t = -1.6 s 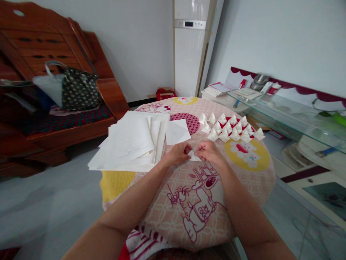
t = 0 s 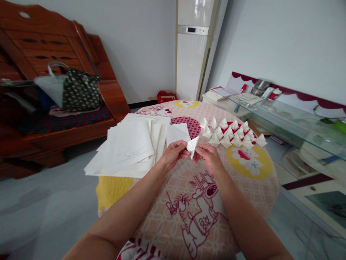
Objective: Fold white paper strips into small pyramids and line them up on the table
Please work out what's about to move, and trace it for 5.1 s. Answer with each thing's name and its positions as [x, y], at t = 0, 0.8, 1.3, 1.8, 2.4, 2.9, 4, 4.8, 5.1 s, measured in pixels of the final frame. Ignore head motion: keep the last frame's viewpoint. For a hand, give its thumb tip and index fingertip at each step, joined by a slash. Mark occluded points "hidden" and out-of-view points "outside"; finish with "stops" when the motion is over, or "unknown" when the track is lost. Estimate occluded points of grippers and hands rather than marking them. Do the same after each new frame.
small folded white paper: [192, 147] [192, 151] [191, 154] [193, 155] [192, 154] [191, 151] stops
left hand: [191, 142]/[187, 147] [190, 146]/[189, 149] [192, 150]/[190, 151] [191, 150]/[192, 150] [193, 148]/[188, 153] [191, 145]/[187, 152] [190, 143]/[184, 155] [193, 145]/[186, 154] [195, 149]/[185, 156]

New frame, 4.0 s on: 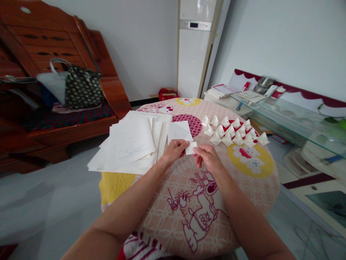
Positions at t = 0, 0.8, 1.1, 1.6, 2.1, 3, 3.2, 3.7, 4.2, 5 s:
small folded white paper: [191, 148] [192, 147] [192, 148] [191, 154] [192, 161] stops
left hand: [192, 141]/[185, 152] [194, 143]/[188, 152] [196, 147]/[187, 153] [195, 156]/[185, 159] [190, 161]/[188, 158] [188, 163]/[188, 166] [187, 160]/[188, 164] [187, 157]/[186, 161] stops
right hand: [193, 148]/[193, 156] [193, 147]/[192, 155] [192, 149]/[192, 156] [194, 151]/[196, 155] [195, 160]/[194, 158] [196, 164]/[198, 168] [196, 161]/[199, 167] [196, 158]/[197, 162] [195, 158]/[196, 161] [197, 156]/[199, 160]

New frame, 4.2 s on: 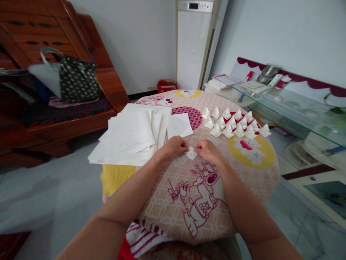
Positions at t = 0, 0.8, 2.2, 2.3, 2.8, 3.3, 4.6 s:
left hand: [186, 150]/[185, 152] [186, 150]/[185, 151] [188, 152]/[186, 151] [187, 152]/[186, 151] [185, 151]/[189, 149] [191, 143]/[191, 142] [191, 151]/[193, 146]

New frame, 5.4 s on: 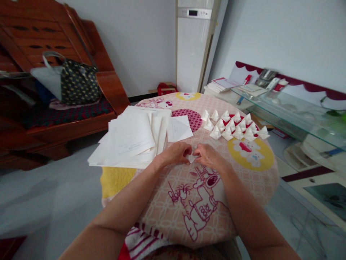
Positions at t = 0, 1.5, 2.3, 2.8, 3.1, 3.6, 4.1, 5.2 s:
small folded white paper: [191, 157] [191, 153] [191, 153] [191, 153] [191, 154] [191, 154] [192, 154] [195, 149]
left hand: [188, 162]/[189, 157] [186, 153]/[185, 156] [185, 154]/[182, 156] [185, 153]/[181, 155] [185, 153]/[181, 154] [183, 153]/[191, 153] [184, 152]/[191, 154] [192, 152]/[195, 148]

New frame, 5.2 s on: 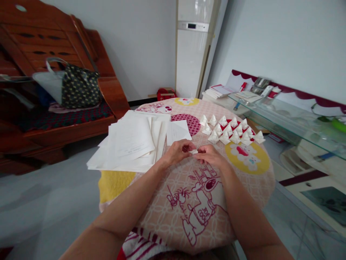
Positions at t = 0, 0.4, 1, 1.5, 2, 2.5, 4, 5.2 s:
small folded white paper: [194, 152] [193, 151] [194, 154] [194, 156] [193, 153] [195, 151] [193, 148] [190, 145]
left hand: [191, 156]/[194, 151] [192, 149]/[188, 154] [193, 159]/[189, 161] [190, 161]/[187, 163] [194, 154]/[190, 157] [195, 154]/[189, 156] [193, 147]/[187, 156] [191, 142]/[187, 144]
right hand: [193, 156]/[197, 159] [194, 153]/[199, 158] [195, 156]/[196, 160] [196, 158]/[202, 163] [194, 155]/[199, 159] [194, 153]/[199, 156] [194, 149]/[201, 158] [193, 147]/[193, 145]

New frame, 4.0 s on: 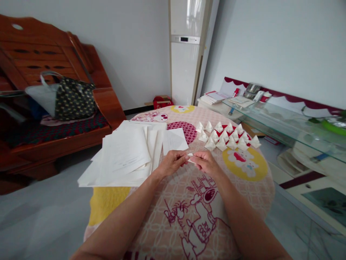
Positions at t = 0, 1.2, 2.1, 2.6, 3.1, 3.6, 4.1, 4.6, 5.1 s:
small folded white paper: [190, 157] [187, 154] [187, 165] [187, 166] [185, 164] [187, 163] stops
left hand: [190, 157]/[184, 166] [188, 151]/[184, 153] [184, 167]/[186, 163] [184, 163]/[187, 164] [183, 161]/[181, 161] [185, 160]/[182, 157] [183, 162]/[184, 160] [178, 161]/[184, 158] [181, 162]/[187, 156]
right hand: [191, 158]/[198, 167] [190, 157]/[190, 154] [190, 164]/[189, 167] [189, 163]/[187, 166] [189, 162]/[190, 165] [190, 161]/[186, 163] [189, 161]/[186, 164] [188, 161]/[186, 166] [188, 162]/[186, 162]

